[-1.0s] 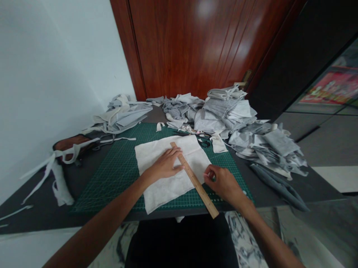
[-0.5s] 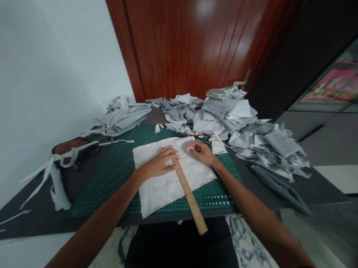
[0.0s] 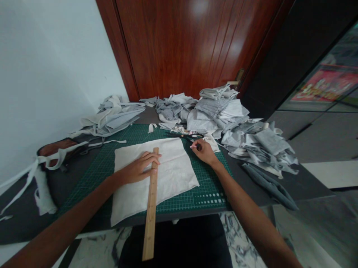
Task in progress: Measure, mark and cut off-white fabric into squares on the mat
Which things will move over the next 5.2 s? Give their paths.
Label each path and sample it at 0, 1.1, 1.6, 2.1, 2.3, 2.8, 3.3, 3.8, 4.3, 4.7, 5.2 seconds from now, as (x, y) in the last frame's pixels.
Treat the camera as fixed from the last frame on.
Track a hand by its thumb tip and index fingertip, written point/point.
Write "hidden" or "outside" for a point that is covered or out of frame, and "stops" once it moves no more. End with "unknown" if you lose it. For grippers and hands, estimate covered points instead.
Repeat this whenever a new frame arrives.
wooden ruler: (152, 198) (142, 202) (139, 203) (140, 200) stops
large off-white fabric sheet: (153, 173) (142, 177) stops
black tailor's scissors: (189, 137) (187, 135) (206, 179) (191, 220) (186, 233) (171, 219) (166, 218) stops
left hand: (156, 169)/(158, 168) (148, 169)/(155, 163) (152, 182)/(153, 179) (165, 195)/(162, 202) (166, 198)/(163, 204) (166, 199)/(165, 203) stops
right hand: (191, 146)/(192, 148) (197, 140)/(196, 136) (224, 191)/(220, 197) unknown

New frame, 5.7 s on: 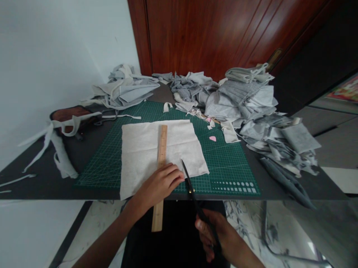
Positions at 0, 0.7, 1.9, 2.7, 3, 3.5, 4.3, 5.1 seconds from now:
black tailor's scissors: (194, 197) (194, 197) (194, 194) (189, 182) (189, 182) (187, 181) (187, 182) (186, 178)
right hand: (194, 219)/(197, 229) (195, 222)/(199, 228) (205, 207)/(196, 227) (194, 182)/(189, 201) (192, 182)/(189, 201) (185, 188)/(189, 205) (181, 192)/(185, 203) (184, 178)/(185, 196)

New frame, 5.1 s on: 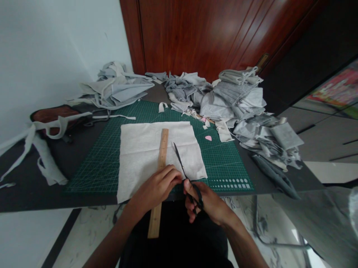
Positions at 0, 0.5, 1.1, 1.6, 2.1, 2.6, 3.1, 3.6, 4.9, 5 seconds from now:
wooden ruler: (160, 179) (160, 179) (160, 179) (160, 179) (144, 171) (127, 151) stops
large off-white fabric sheet: (159, 157) (160, 158) (161, 158) (161, 159) (156, 150) (145, 140) stops
black tailor's scissors: (186, 178) (186, 177) (185, 174) (188, 175) (231, 195) (222, 171) (209, 162) (203, 160) stops
left hand: (177, 178)/(179, 183) (177, 178)/(178, 184) (176, 179)/(178, 186) (177, 174)/(176, 177) (160, 168)/(168, 158) (170, 160)/(170, 155) (174, 158)/(176, 161) (174, 160)/(178, 157) stops
right hand: (185, 178)/(184, 196) (187, 174)/(183, 193) (183, 175)/(181, 193) (196, 179)/(187, 198) (263, 217)/(245, 225) (233, 170)/(239, 188) (220, 159)/(225, 175) (212, 163)/(215, 173) (216, 165)/(216, 173) (216, 165)/(216, 173)

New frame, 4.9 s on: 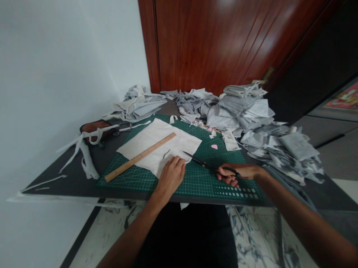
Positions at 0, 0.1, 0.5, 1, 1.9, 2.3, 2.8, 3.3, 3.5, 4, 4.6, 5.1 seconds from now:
right hand: (219, 170)/(221, 180) (219, 170)/(221, 180) (218, 170)/(220, 180) (218, 172)/(220, 180) (214, 176)/(222, 178) (214, 175)/(222, 178) (214, 178)/(226, 176) (214, 177)/(226, 176) (213, 177)/(226, 176) (214, 174)/(226, 173) stops

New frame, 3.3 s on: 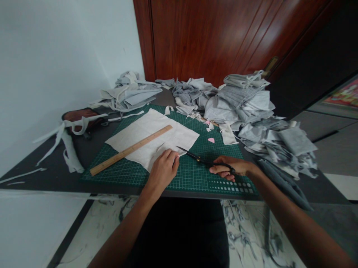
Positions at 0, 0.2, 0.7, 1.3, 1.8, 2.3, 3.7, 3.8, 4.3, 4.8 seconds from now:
right hand: (208, 171)/(222, 170) (208, 172)/(221, 171) (209, 169)/(221, 167) (209, 170)/(221, 167) (210, 168)/(221, 165) (210, 168)/(221, 165) (210, 168)/(221, 165) (210, 167)/(221, 166) (212, 163)/(217, 167) (207, 162)/(212, 168)

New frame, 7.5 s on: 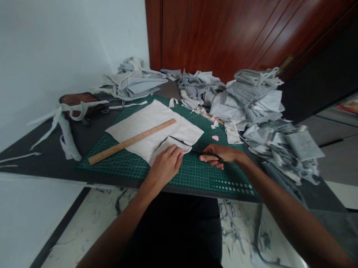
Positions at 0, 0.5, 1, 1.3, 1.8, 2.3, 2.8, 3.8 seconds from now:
black tailor's scissors: (195, 151) (195, 152) (195, 152) (195, 152) (194, 154) (195, 153) (195, 153) (213, 150)
small off-white fabric square: (169, 150) (168, 151) (166, 154) (165, 155) (166, 156) (165, 156) (165, 156) (168, 162)
left hand: (182, 154)/(183, 156) (182, 157)/(183, 159) (180, 162)/(182, 163) (178, 161)/(181, 163) (177, 161)/(180, 163) (178, 161)/(180, 163) (178, 161)/(180, 163) (169, 157)/(175, 153)
right hand: (198, 161)/(212, 159) (198, 161)/(213, 160) (198, 161)/(211, 159) (199, 160)/(208, 162) (197, 166)/(211, 162) (199, 160)/(209, 162) (198, 163)/(211, 160) (217, 163)/(227, 163)

